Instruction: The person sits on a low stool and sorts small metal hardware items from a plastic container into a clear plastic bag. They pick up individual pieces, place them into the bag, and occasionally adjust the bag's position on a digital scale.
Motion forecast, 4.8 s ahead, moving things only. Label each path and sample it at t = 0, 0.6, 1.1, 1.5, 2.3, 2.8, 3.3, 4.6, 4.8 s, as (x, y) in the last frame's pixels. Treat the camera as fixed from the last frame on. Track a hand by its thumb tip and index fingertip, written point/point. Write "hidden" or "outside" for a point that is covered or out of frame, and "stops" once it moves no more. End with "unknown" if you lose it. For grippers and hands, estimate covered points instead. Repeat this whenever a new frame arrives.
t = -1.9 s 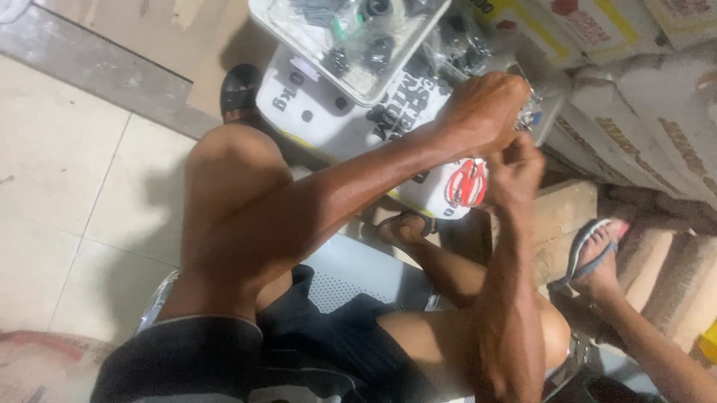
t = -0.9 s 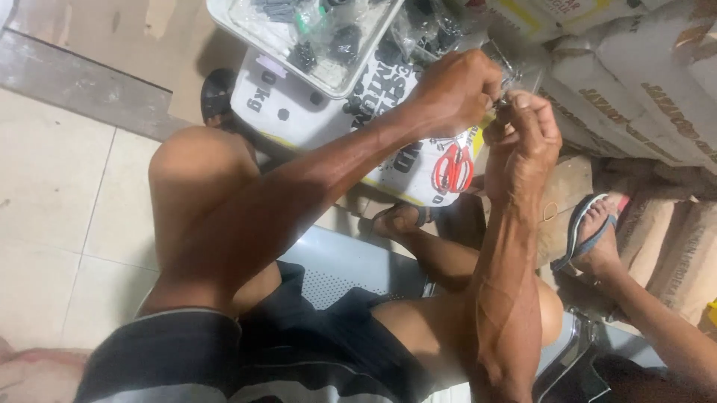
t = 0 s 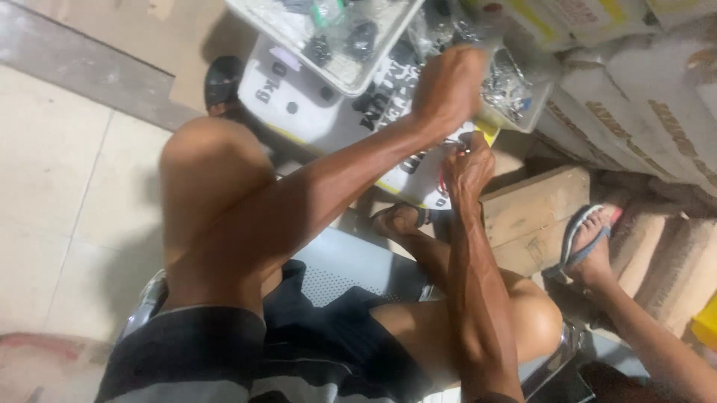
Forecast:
small metal pin: hidden hidden (541, 131) (545, 109) (520, 110) (521, 116) hidden hidden hidden
small metal pin: hidden hidden hidden hidden hidden hidden hidden (526, 124) (544, 111)
left hand: (466, 72)/(474, 84) (503, 69)/(501, 94) (521, 127)/(529, 133) (515, 95)/(521, 113) (482, 113)/(495, 114) (511, 106)/(502, 110) (460, 76)/(462, 87) (499, 120)/(505, 127) (512, 108)/(514, 119)
right hand: (460, 150)/(460, 144) (414, 113)/(417, 115) (558, 137)/(551, 133) (559, 110)/(561, 100) (525, 116)/(528, 116) (513, 109)/(528, 114) (490, 137)/(498, 134) (540, 134)/(543, 117) (563, 113)/(558, 105)

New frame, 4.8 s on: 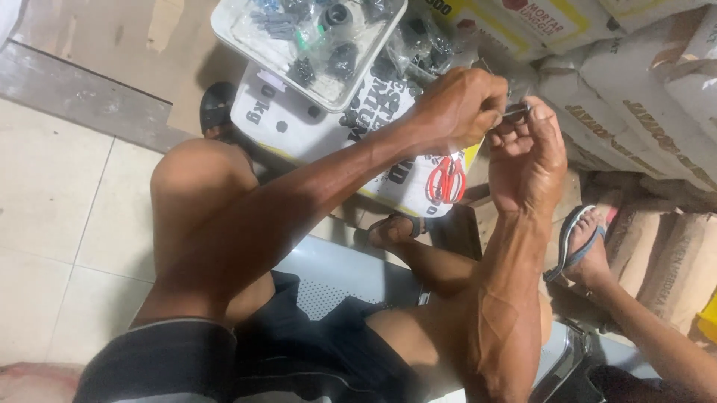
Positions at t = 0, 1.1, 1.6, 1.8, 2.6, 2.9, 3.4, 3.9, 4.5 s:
small metal pin: hidden hidden hidden hidden (513, 116) (508, 105) (492, 106) (474, 117) hidden
left hand: (489, 110)/(491, 121) (469, 108)/(469, 92) (476, 67)/(480, 88) (472, 67)/(477, 95) (491, 121)/(487, 120) (484, 107)/(488, 119) (464, 109)/(469, 122) (450, 120)/(456, 130) (472, 110)/(470, 116)
right hand: (532, 111)/(528, 104) (495, 125)/(500, 125) (420, 137)/(433, 156) (401, 131)/(408, 139) (523, 119)/(522, 108) (521, 107)/(514, 107) (497, 114)/(491, 126) (477, 128)/(477, 136) (482, 120)/(487, 123)

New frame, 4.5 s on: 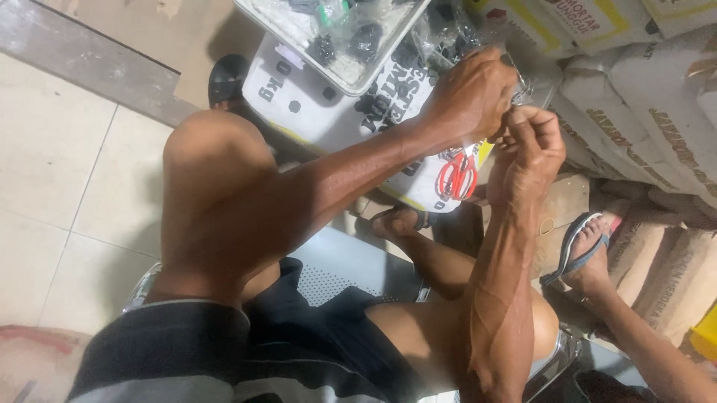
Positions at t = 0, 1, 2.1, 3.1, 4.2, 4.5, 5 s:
left hand: (498, 101)/(496, 107) (530, 41)/(531, 62) (515, 106)/(504, 120) (513, 94)/(518, 99) (506, 35)/(512, 63) (503, 59)/(500, 77) (509, 85)/(512, 104)
right hand: (512, 112)/(515, 116) (450, 136)/(462, 152) (535, 127)/(544, 124) (518, 106)/(532, 99) (416, 86)/(415, 65) (464, 81)/(467, 69) (555, 104)/(554, 99)

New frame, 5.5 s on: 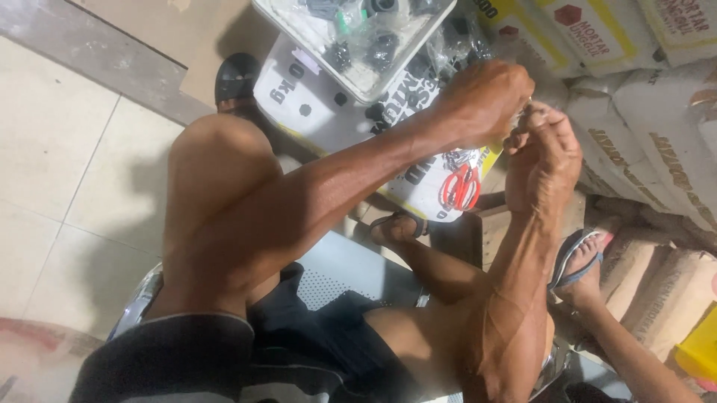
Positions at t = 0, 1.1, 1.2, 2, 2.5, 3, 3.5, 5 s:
left hand: (513, 99)/(509, 114) (498, 66)/(503, 83) (513, 49)/(527, 61) (536, 31)/(524, 73) (478, 126)/(479, 128) (470, 103)/(474, 114) (508, 113)/(496, 126) (503, 66)/(518, 91)
right hand: (533, 116)/(534, 115) (466, 131)/(470, 131) (451, 127)/(455, 126) (421, 102)/(428, 101) (511, 131)/(516, 121) (512, 117)/(514, 110) (504, 119)/(512, 115) (459, 138)/(474, 152)

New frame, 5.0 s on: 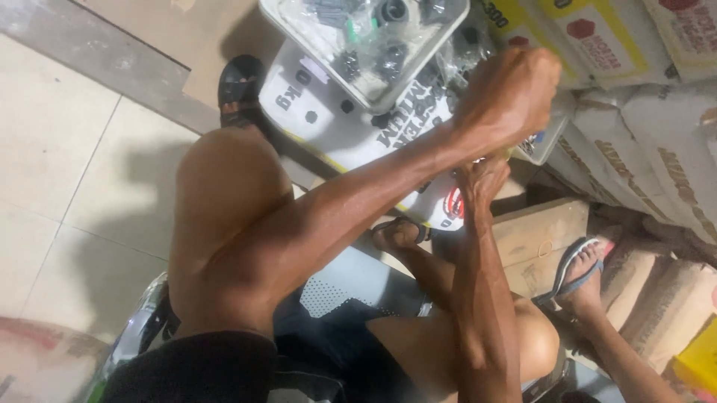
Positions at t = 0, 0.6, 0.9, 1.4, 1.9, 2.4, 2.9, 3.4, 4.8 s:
small metal pin: hidden hidden hidden (583, 155) (539, 151) (546, 139) (549, 150) hidden hidden
left hand: (524, 82)/(538, 109) (542, 95)/(531, 125) (506, 123)/(518, 122) (548, 134)/(550, 144) (509, 134)/(514, 141) (512, 116)/(531, 122) (535, 134)/(539, 127) (512, 72)/(522, 87) (588, 118)/(578, 113)
right hand: (470, 147)/(485, 162) (473, 135)/(478, 145) (521, 146)/(525, 148) (590, 175)/(595, 182) (532, 163)/(534, 156) (544, 148)/(553, 145) (538, 149)/(555, 152) (484, 165)/(477, 162) (575, 132)/(569, 135)

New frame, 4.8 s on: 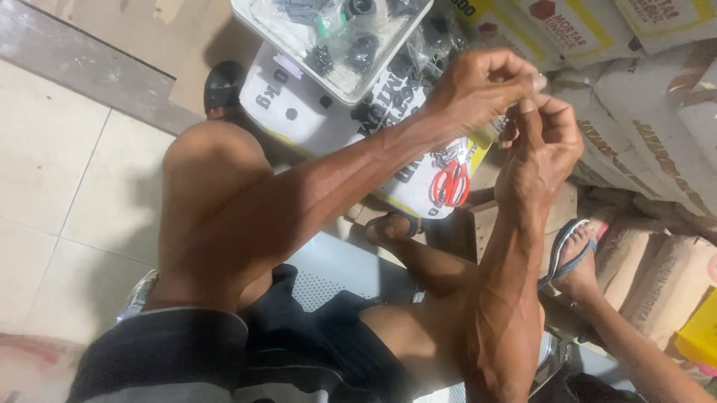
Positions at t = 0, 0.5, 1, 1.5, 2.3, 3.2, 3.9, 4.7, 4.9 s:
small metal pin: hidden hidden hidden hidden hidden hidden (539, 140) (518, 116) (512, 110)
left hand: (541, 85)/(533, 82) (547, 85)/(531, 101) (522, 84)/(517, 89) (463, 96)/(480, 114) (441, 108)/(437, 96) (420, 117)/(413, 118) (429, 108)/(433, 112) (492, 97)/(489, 95) (492, 98)/(490, 98)
right hand: (527, 97)/(525, 103) (523, 109)/(519, 116) (545, 97)/(541, 90) (567, 109)/(576, 114) (433, 112)/(444, 109) (443, 104)/(447, 106) (534, 140)/(529, 139) (518, 112)/(515, 109) (515, 108)/(509, 109)

